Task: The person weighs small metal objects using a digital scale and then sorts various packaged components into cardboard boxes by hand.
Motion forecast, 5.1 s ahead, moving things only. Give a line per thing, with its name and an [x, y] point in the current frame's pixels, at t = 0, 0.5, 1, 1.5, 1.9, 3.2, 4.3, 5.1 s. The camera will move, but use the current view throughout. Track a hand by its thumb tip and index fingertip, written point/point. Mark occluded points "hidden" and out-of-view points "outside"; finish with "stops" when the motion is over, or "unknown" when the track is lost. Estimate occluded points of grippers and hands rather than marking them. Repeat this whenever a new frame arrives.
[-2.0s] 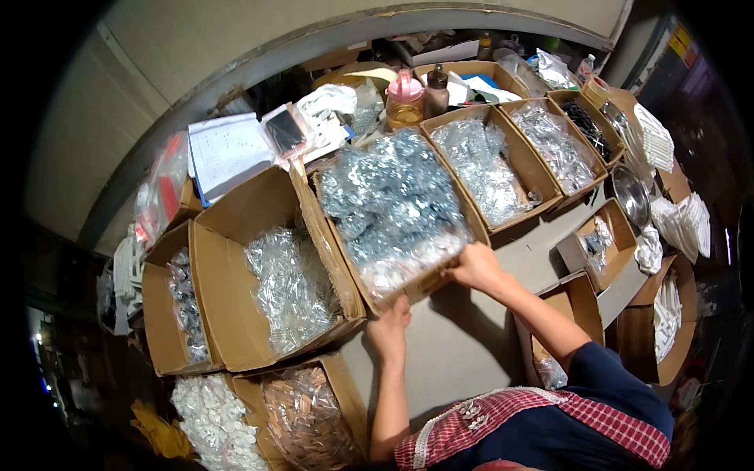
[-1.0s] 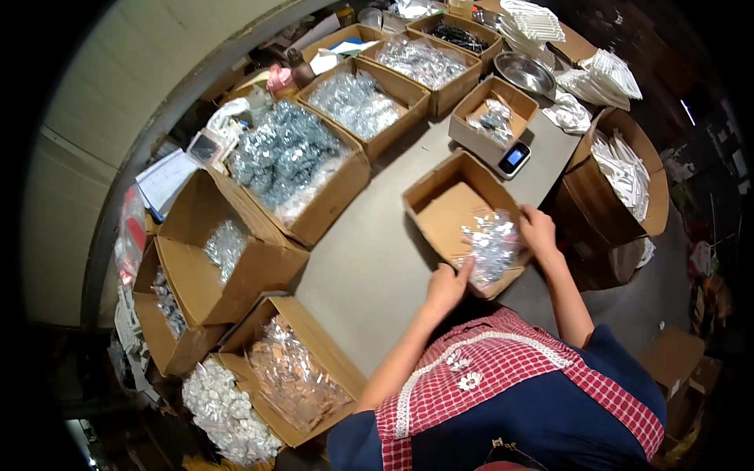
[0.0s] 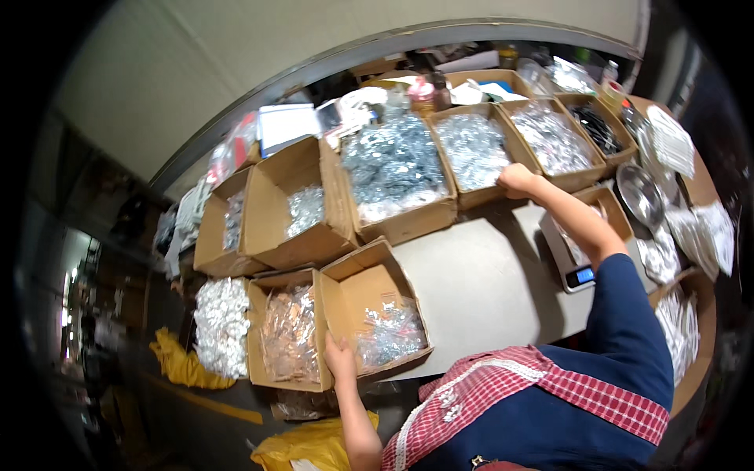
white-sided cardboard box with a few small bags: [373, 310] [374, 308] [375, 306] [375, 306] [375, 306] [411, 353] [386, 252] [405, 271]
cardboard box of clear bags of silver parts: [481, 153] [485, 149] [498, 152] [503, 166] [509, 248] [500, 295] [374, 352] [374, 352]
left hand: [345, 337]/[330, 327] [354, 324]/[342, 314] [464, 204]/[487, 199] [482, 220]/[502, 216] [475, 291]/[496, 288] [406, 408]/[411, 392] [351, 345]/[355, 317] [404, 362]/[393, 335]
right hand: [510, 191]/[509, 187] [517, 181]/[514, 176] [538, 186]/[536, 178] [540, 222]/[536, 204] [555, 343]/[557, 325] [562, 291]/[564, 261] [493, 330]/[480, 322] [520, 177]/[509, 159]

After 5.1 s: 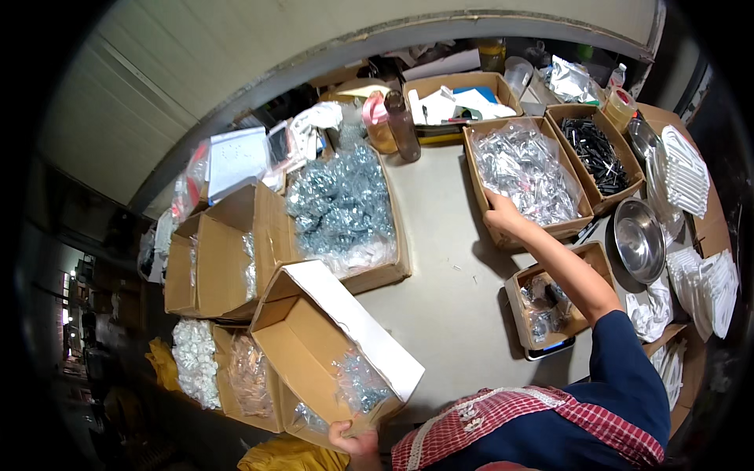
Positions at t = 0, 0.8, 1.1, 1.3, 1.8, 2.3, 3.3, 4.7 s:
white-sided cardboard box with a few small bags: [333, 351] [331, 347] [331, 346] [330, 349] [331, 346] [326, 348] [238, 409] [341, 349]
cardboard box of red-striped zip bags: [527, 179] [452, 198] stops
left hand: [342, 421]/[338, 390] [342, 420]/[353, 390] [345, 419]/[351, 388] [342, 416]/[348, 390] [354, 415]/[348, 389] [354, 408]/[351, 388] [286, 459]/[281, 435] [348, 419]/[358, 411]
right hand: [491, 215]/[480, 189] [420, 241]/[405, 224] [492, 307]/[491, 298] [507, 307]/[507, 294] [489, 280]/[487, 272] [470, 284]/[457, 278] outside [468, 244]/[475, 194]

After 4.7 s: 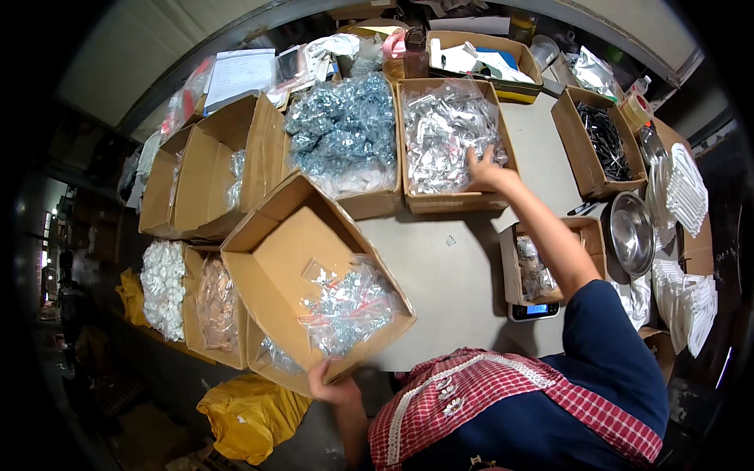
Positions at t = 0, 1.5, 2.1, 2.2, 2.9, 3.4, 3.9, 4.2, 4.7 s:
white-sided cardboard box with a few small bags: [316, 280] [323, 289] [333, 281] [332, 282] [333, 274] [326, 280] [322, 284] stops
left hand: [314, 364]/[325, 355] [312, 376]/[315, 358] [328, 375]/[329, 367] [323, 372]/[331, 364] [330, 355]/[345, 349] [332, 368]/[332, 362] [309, 367]/[306, 357] [321, 368]/[314, 354] [321, 362]/[302, 361]
right hand: [461, 195]/[475, 148] [443, 143]/[431, 106] [470, 189]/[427, 193] [464, 188]/[422, 189] [444, 181]/[425, 183] [457, 189]/[432, 183] [455, 119]/[436, 98] [442, 204]/[408, 197] [443, 202]/[408, 187]

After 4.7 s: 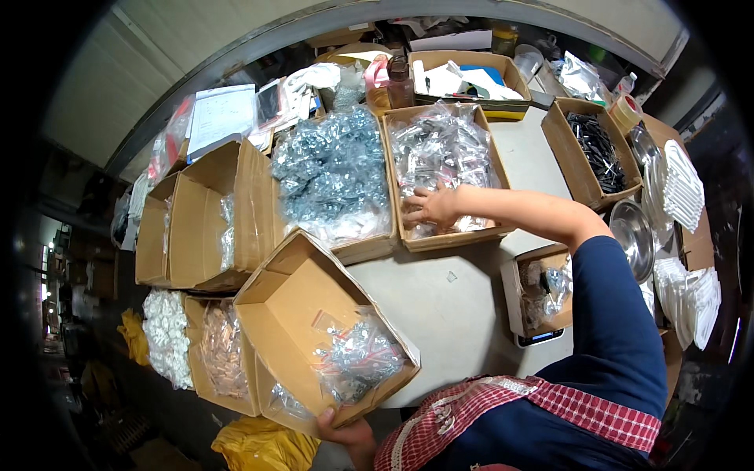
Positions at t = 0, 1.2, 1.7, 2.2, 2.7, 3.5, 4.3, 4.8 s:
left hand: [333, 404]/[314, 403] [337, 412]/[321, 409] [339, 413]/[340, 403] [352, 407]/[338, 384] [344, 404]/[332, 411] [345, 404]/[328, 415] [332, 413]/[323, 394] [350, 404]/[328, 415]
right hand: [440, 234]/[404, 222] [408, 147]/[400, 136] [473, 207]/[456, 200] [468, 200]/[456, 194] [445, 152]/[434, 142] [452, 197]/[409, 185] [440, 101]/[427, 84] [491, 200]/[482, 184]

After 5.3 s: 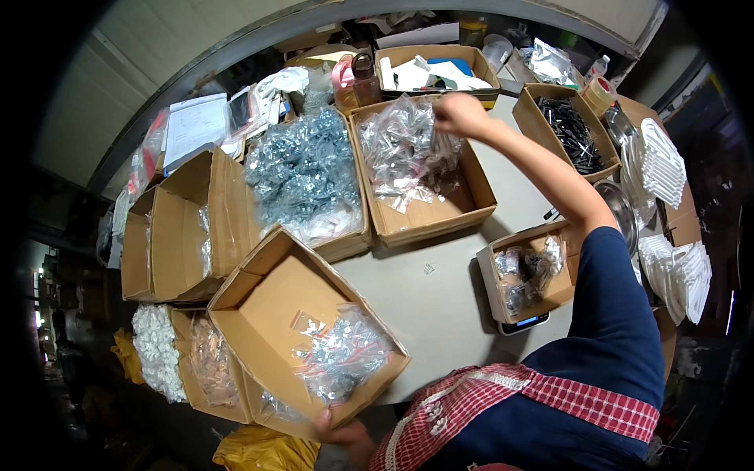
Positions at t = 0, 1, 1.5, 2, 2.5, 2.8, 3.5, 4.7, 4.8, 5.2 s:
white-sided cardboard box with a few small bags: [307, 329] [306, 330] [309, 329] [308, 321] [433, 314] [443, 331] [431, 328] stops
cardboard box of clear bags of silver parts: [280, 405] [280, 405] [280, 405] [280, 405] [280, 405] [280, 405] [302, 387] [307, 381] stops
handful of clear bags of silver parts: hidden hidden hidden hidden hidden hidden hidden [396, 173] [431, 191] [426, 202]
left hand: [339, 409]/[319, 412] [330, 405]/[308, 408] [320, 404]/[301, 411] [324, 410]/[338, 405] [419, 401]/[398, 369] [394, 428]/[392, 415] [333, 434]/[331, 412] [350, 388]/[292, 361] [344, 388]/[288, 359] [314, 386]/[298, 376]
right hand: [438, 125]/[443, 117] [427, 193]/[405, 188] [401, 231]/[385, 227] [390, 187]/[383, 188] [486, 317]/[464, 289] [476, 321]/[468, 290] [353, 370]/[288, 364] [426, 170]/[401, 156] [438, 186]/[417, 182] [442, 183]/[430, 183]

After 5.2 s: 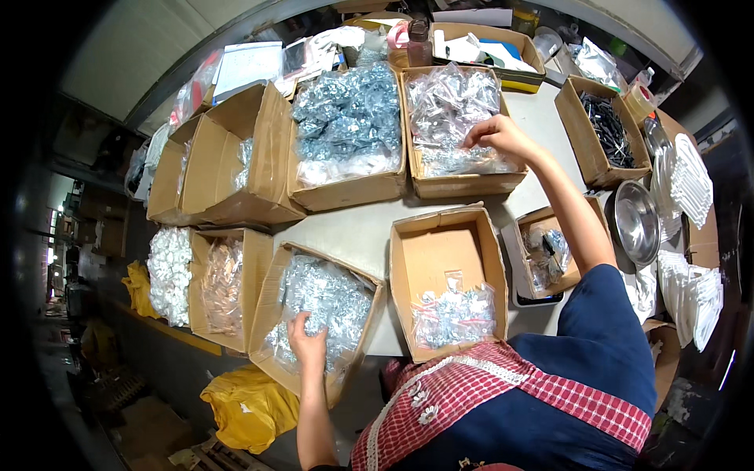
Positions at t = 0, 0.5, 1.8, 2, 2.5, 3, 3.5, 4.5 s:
handful of clear bags of silver parts: [463, 160] [466, 162] [458, 155] [462, 149] [459, 161] [445, 143] [478, 150] [483, 159]
bunch of clear bags of silver parts: [309, 330] [338, 225] [446, 168] [453, 154] [447, 166] [447, 152] stops
left hand: [321, 327]/[307, 314] [331, 244]/[326, 216] [449, 174]/[448, 144] [454, 164]/[454, 141] [445, 170]/[446, 136] [437, 161]/[439, 123] [433, 164]/[441, 115] [449, 171]/[464, 149]
right hand: [481, 145]/[469, 143] [513, 145]/[505, 146] [482, 163]/[472, 150] [486, 153]/[474, 139] [490, 168]/[472, 150] [458, 188]/[432, 168] [473, 176]/[461, 168] [492, 93]/[470, 73]

